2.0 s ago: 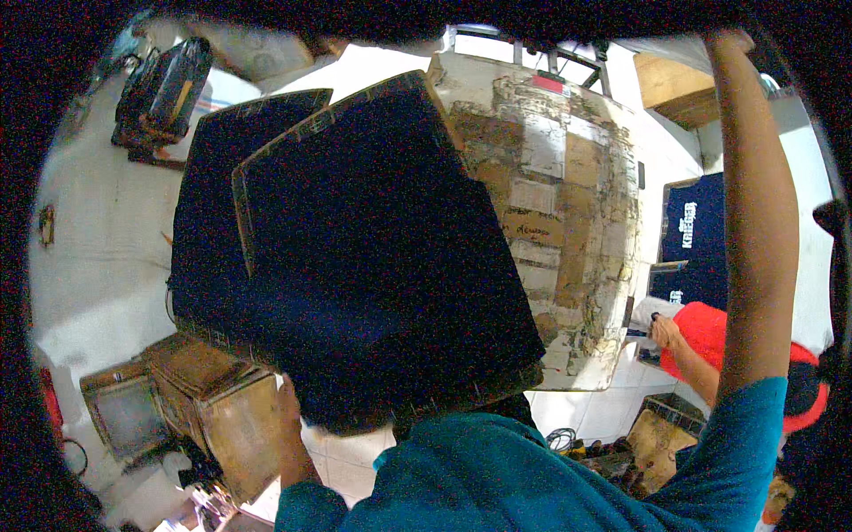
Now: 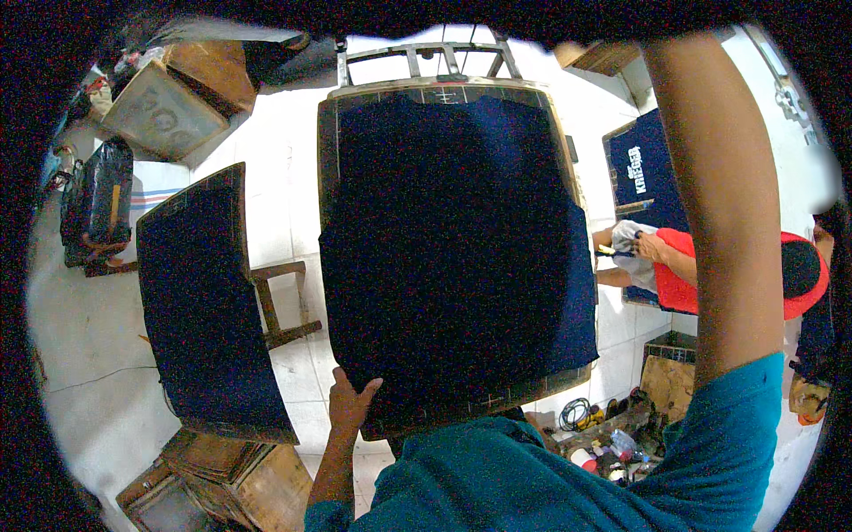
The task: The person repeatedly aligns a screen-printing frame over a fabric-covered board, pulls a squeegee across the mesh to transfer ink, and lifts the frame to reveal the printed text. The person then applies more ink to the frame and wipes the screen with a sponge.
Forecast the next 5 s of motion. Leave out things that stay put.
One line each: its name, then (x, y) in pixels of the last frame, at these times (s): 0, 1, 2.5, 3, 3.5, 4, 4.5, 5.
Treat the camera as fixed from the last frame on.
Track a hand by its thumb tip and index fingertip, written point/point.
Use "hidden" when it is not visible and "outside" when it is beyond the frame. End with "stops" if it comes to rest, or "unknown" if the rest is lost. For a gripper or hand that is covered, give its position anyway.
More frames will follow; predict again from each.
board covered with navy fabric: (455, 259) (435, 262) stops
screen-printing frame: hidden (362, 56) (398, 168) (405, 165) (406, 157) (406, 157) (406, 157) (402, 162)
wooden squeegee: hidden (473, 5) (433, 109) (452, 199) (450, 199) (460, 199) (462, 200) (448, 195)
left hand: (382, 380)/(348, 373) (228, 220)/(225, 200) (288, 254)/(298, 272) (287, 255)/(293, 267) (436, 139)/(398, 92) (455, 148)/(444, 139) (450, 158)/(439, 107) (269, 239)/(273, 246)
right hand: outside outside (432, 106)/(429, 102) (449, 201)/(439, 188) (448, 203)/(437, 191) (444, 207)/(439, 195) (445, 208)/(440, 199) (454, 200)/(443, 188)

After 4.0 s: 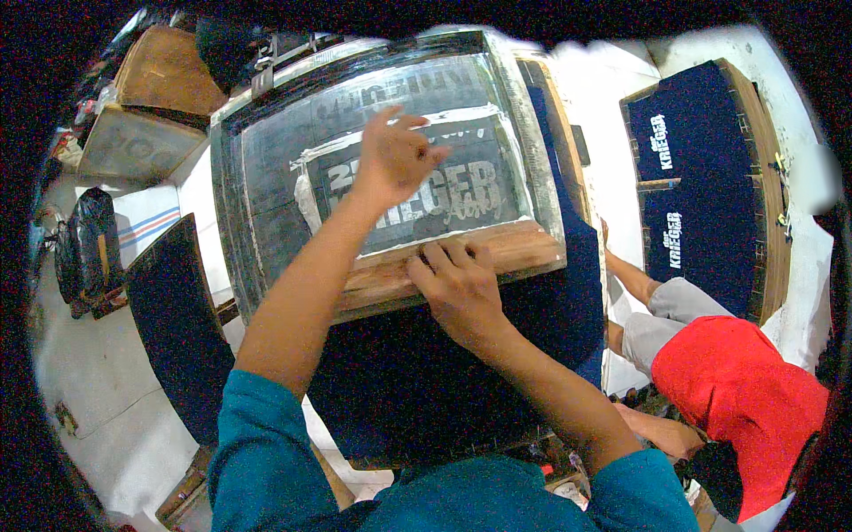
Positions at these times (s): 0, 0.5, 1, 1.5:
wooden squeegee: (446, 263) (450, 263) (431, 256) (417, 216)
left hand: (440, 169)/(425, 156) (435, 182)/(412, 115) (247, 303)/(256, 302) (243, 301)/(260, 307)
right hand: (426, 277)/(418, 262) (428, 277)/(420, 265) (439, 261)/(423, 247) (428, 218)/(416, 198)

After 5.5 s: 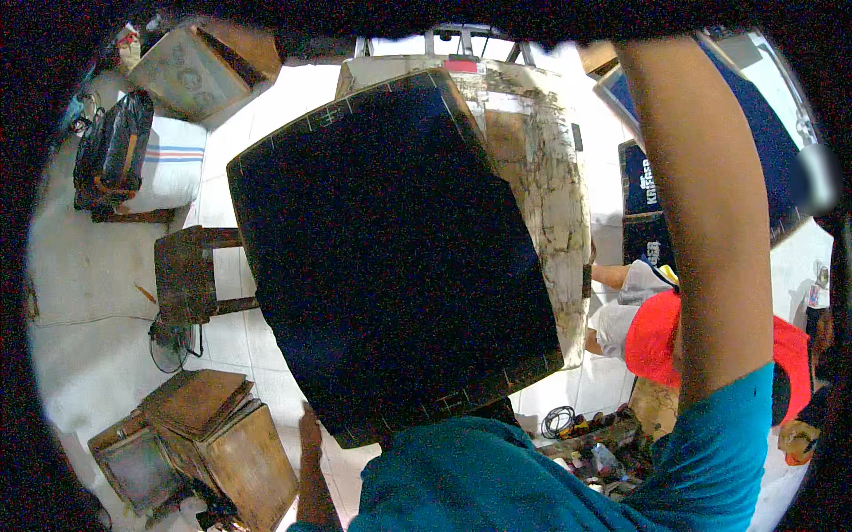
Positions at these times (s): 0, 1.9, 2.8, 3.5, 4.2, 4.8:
board covered with navy fabric: (393, 253) (445, 222) (442, 197) (425, 260) stops
screen-printing frame: hidden hidden outside (404, 84) (399, 110) (400, 128)
wooden squeegee: hidden hidden hidden (468, 119) (442, 65) (430, 96)
left hand: (307, 400)/(311, 406) (351, 356)/(318, 347) (358, 343)/(325, 336) (267, 169)/(278, 173) (286, 203)/(296, 214) (296, 197)/(302, 213)

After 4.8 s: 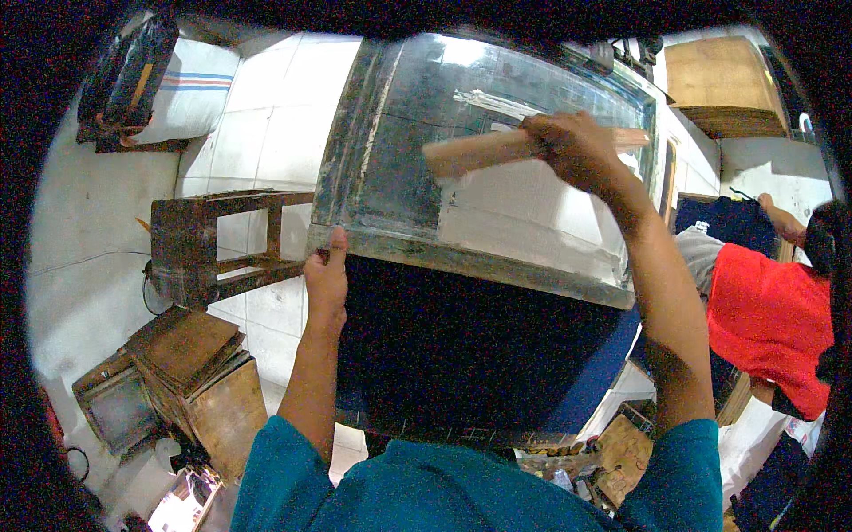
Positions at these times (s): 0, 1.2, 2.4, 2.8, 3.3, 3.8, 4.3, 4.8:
screen-printing frame: (486, 166) (494, 150) (499, 160) (502, 155) (522, 163) (544, 171) outside (661, 35)
wooden squeegee: (539, 146) (578, 120) (571, 155) (558, 229) (548, 271) (571, 279) (593, 248) (640, 174)
left hand: (339, 231)/(344, 241) (322, 236)/(330, 257) (323, 233)/(326, 244) (326, 230)/(329, 237) (318, 227)/(331, 228) (296, 237)/(310, 228) unknown
right hand: (543, 145)/(532, 131) (576, 116)/(576, 104) (572, 154)/(569, 143) (559, 229)/(553, 216) (540, 276)/(539, 259) (555, 289)/(570, 267) unknown

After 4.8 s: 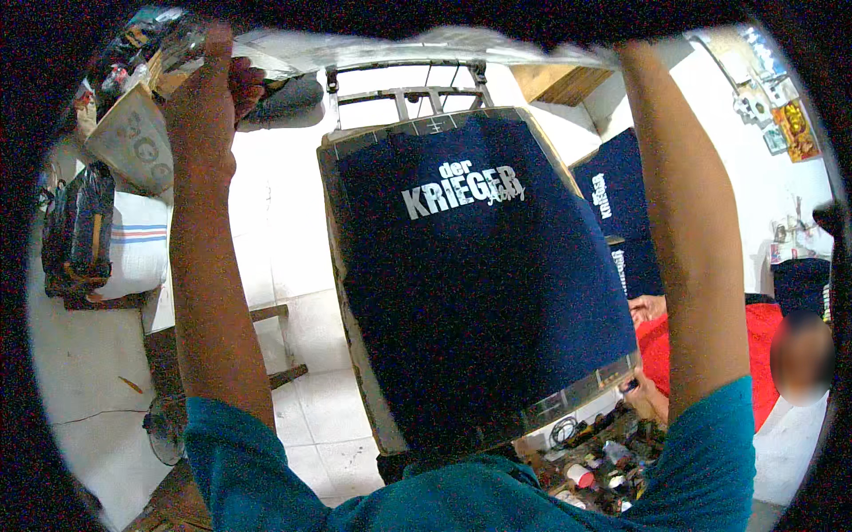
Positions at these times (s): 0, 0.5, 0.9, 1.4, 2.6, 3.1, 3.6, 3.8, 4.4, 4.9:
screen-printing frame: (386, 47) (340, 75) (363, 205) (376, 206) (370, 201) (368, 204) (365, 203) (369, 205) (376, 198) (376, 198)
wooden squeegee: (424, 98) (387, 17) (420, 266) stops
black ring with blue cord: hidden hidden hidden hidden (719, 442) (432, 353) (408, 314) (397, 312) stops
left hand: (227, 35)/(245, 68) (133, 179)/(193, 176) (233, 317)/(264, 298) (253, 320)/(270, 305) (273, 296)/(290, 288) (282, 303)/(297, 294) (268, 303)/(286, 297) (285, 328)/(286, 327) (362, 372)/(330, 365) (362, 358)/(328, 366)
right hand: outside (357, 35)/outside (399, 280)/(415, 257) (554, 308)/(554, 311) (734, 425)/(725, 428) (439, 368)/(459, 335) (419, 328)/(433, 304) (517, 331)/(521, 315) (549, 341)/(548, 340) (503, 359)/(503, 360)

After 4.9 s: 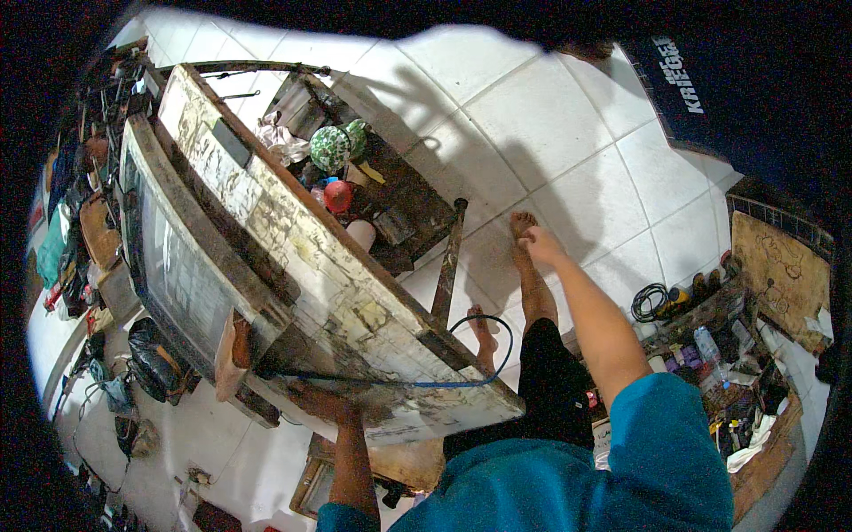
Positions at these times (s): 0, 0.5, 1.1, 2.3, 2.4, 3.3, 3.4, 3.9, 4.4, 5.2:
spray bottle with purple nozzle: hidden hidden (671, 477) (671, 477) (686, 464) (267, 463) (273, 450) (290, 438) (207, 377) (268, 404)
left hand: (296, 379)/(290, 384) (301, 343)/(286, 352) (319, 297)/(290, 278) (391, 408)/(362, 389) (386, 398)/(358, 376) (362, 361)/(325, 351) (362, 359)/(326, 351) (364, 357)/(331, 349) stops
right hand: (519, 238)/(525, 233) (591, 270)/(580, 279) (530, 446)/(532, 443) (691, 465)/(700, 464) (699, 478)/(710, 473) (205, 476)/(196, 440) (247, 471)/(225, 453) (268, 430)/(251, 420) (198, 406)/(190, 390) (216, 393)/(225, 366)

